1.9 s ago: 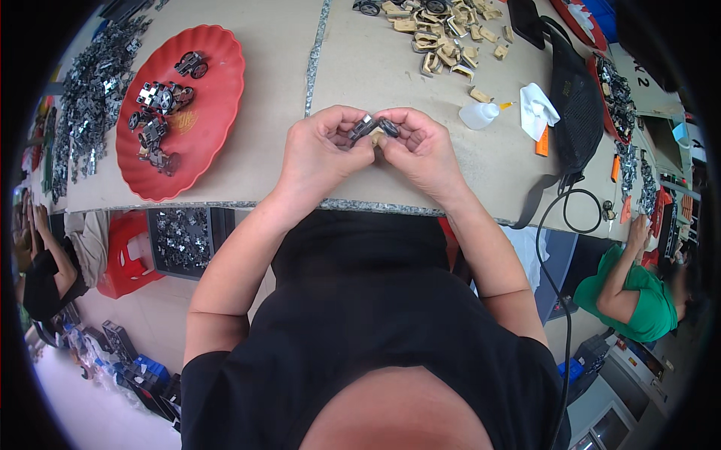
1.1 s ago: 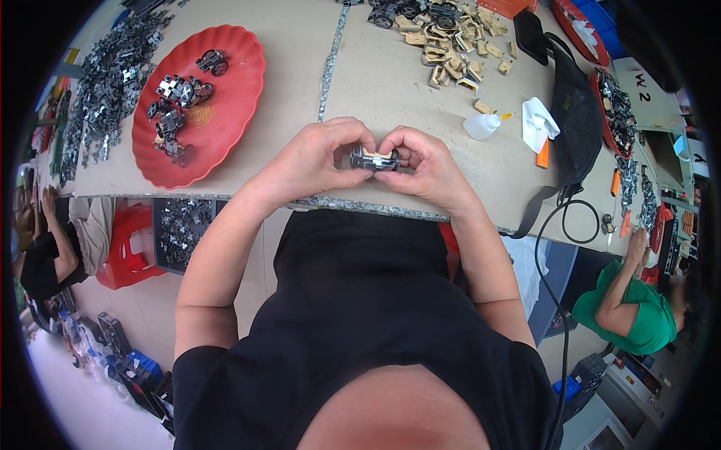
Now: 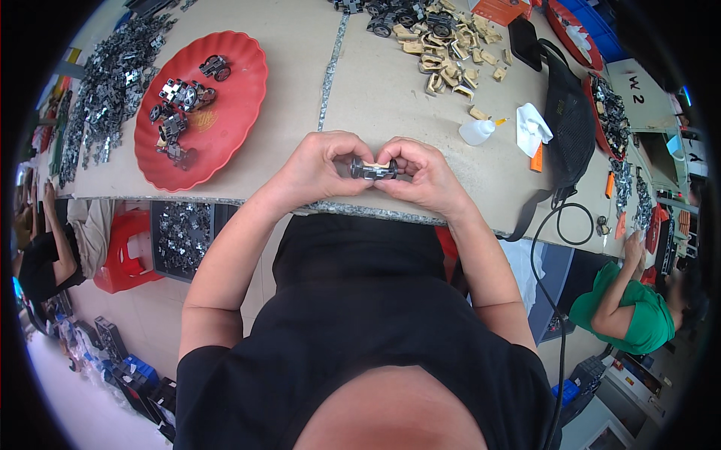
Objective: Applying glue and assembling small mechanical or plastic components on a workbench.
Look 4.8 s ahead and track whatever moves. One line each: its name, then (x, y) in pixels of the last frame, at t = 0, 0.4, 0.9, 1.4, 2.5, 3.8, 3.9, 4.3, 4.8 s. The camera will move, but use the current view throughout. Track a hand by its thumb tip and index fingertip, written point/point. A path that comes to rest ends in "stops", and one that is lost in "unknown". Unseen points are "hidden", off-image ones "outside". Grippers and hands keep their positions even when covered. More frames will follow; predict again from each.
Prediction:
wheeled toy chassis with beige seat: (374, 169) (206, 114) (196, 128) stops
white glue bottle with yellow nozzle: (475, 132) (475, 132) (471, 132) (482, 137) (474, 131) (451, 148) stops
small beige plastic seat: hidden hidden hidden (413, 92) (386, 134) stops
left hand: (365, 182)/(365, 166) (211, 123)/(199, 108) (419, 92)/(429, 76) (421, 97)/(417, 88) (382, 142)/(391, 128) unknown
right hand: (379, 186)/(379, 166) (422, 163)/(434, 138) (463, 141)/(487, 127) (483, 137)/(488, 123) (485, 134)/(477, 120) (442, 149)/(450, 135) (442, 149)/(450, 135) (435, 153)/(449, 139) (436, 153)/(451, 139)

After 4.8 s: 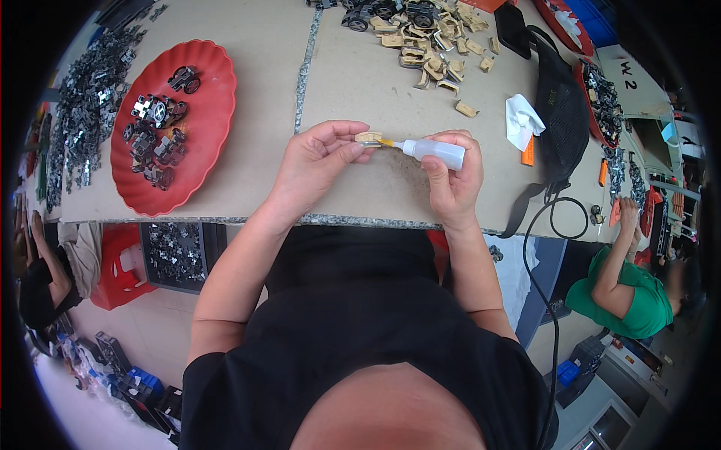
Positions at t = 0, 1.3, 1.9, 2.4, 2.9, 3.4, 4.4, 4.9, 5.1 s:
white glue bottle with yellow nozzle: (437, 153) (479, 134) stops
small beige plastic seat: (368, 138) (436, 144) (452, 149) (426, 144) (403, 137) (388, 138) (383, 144) (384, 156) (384, 161)
gray toy chassis with black wheels: hidden hidden hidden (334, 106) (356, 128) (353, 150) (360, 152) (356, 162) (357, 167)
gray toy chassis with black wheels: hidden hidden hidden (324, 72) (335, 87) stops
gray toy chassis with black wheels: hidden hidden hidden (356, 79) (374, 109) stops
left hand: (361, 143)/(368, 128) (416, 138)/(435, 133) (356, 32)/(355, 7) (337, 121)/(336, 88) (348, 149)/(361, 116) (350, 168)/(356, 131) (347, 164)/(354, 131) (345, 171)/(352, 139) (348, 178)/(354, 143)
right hand: (422, 155)/(437, 140) (459, 149)/(422, 128) (461, 165)/(446, 134) (429, 162)/(426, 129) (412, 148)/(399, 127) (400, 147)/(384, 128) (389, 163)/(383, 131) (385, 178)/(385, 136) (386, 182)/(384, 142)

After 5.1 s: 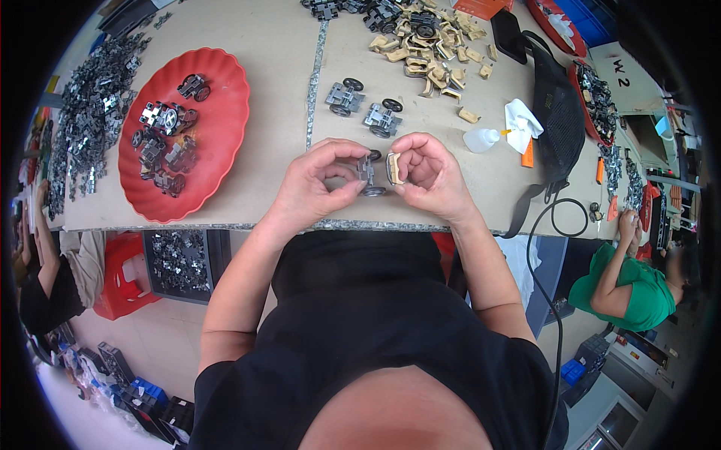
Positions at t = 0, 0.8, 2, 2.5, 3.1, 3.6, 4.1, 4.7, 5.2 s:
small beige plastic seat: (394, 168) (397, 178) (385, 159) (379, 169) (354, 163) (378, 176) (389, 191) (404, 186) (413, 206)
gray toy chassis with black wheels: (368, 173) (366, 168) (364, 156) (368, 160) (375, 155) (381, 150) stops
crumpled white tissue: (520, 124) (520, 124) (520, 124) (520, 124) (520, 124) (523, 124) (513, 134) (505, 165) (452, 195)
left hand: (359, 184)/(365, 150) (355, 184)/(360, 153) (366, 184)/(366, 136) (370, 185)/(384, 142) (352, 182)/(347, 128) (371, 191)/(374, 133) (377, 201)/(394, 158) (392, 196)/(415, 158) (397, 208)/(430, 179)
right hand: (396, 188)/(394, 149) (401, 197)/(408, 142) (389, 181)/(392, 133) (386, 187)/(384, 140) (434, 208)/(442, 118) (523, 122)/(527, 130) (524, 147)/(527, 138) (507, 169)/(507, 165) (462, 188)/(461, 178)

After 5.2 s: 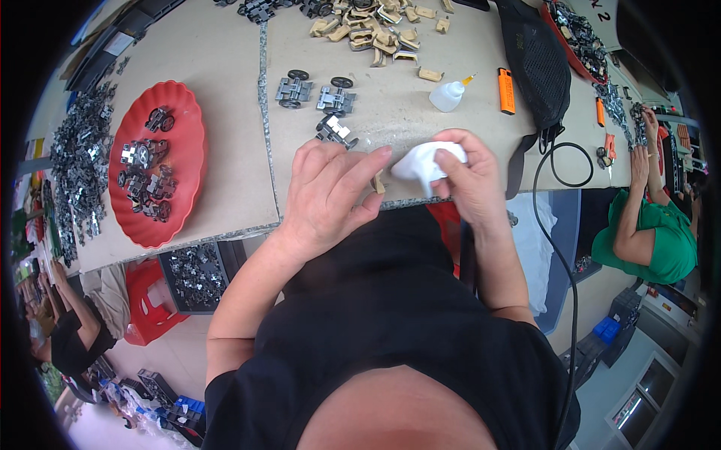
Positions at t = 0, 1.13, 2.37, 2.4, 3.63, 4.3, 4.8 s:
small beige plastic seat: (379, 182) (376, 191) (368, 199) (369, 201) (317, 178) (321, 178) (374, 173)
crumpled white tissue: (426, 162) (397, 193) (387, 193) (389, 195) (469, 155) (494, 168) (494, 114)
left hand: (368, 188)/(384, 150) (366, 199)/(387, 149) (364, 212)/(362, 145) (364, 215)/(366, 149) (319, 201)/(287, 119) (317, 197)/(306, 120) (373, 196)/(340, 110)
right hand: (435, 152)/(433, 142) (394, 169)/(388, 176) (383, 177)/(374, 186) (384, 182)/(374, 188) (480, 135)/(469, 135) (487, 143)/(487, 119) (496, 112)/(517, 90)

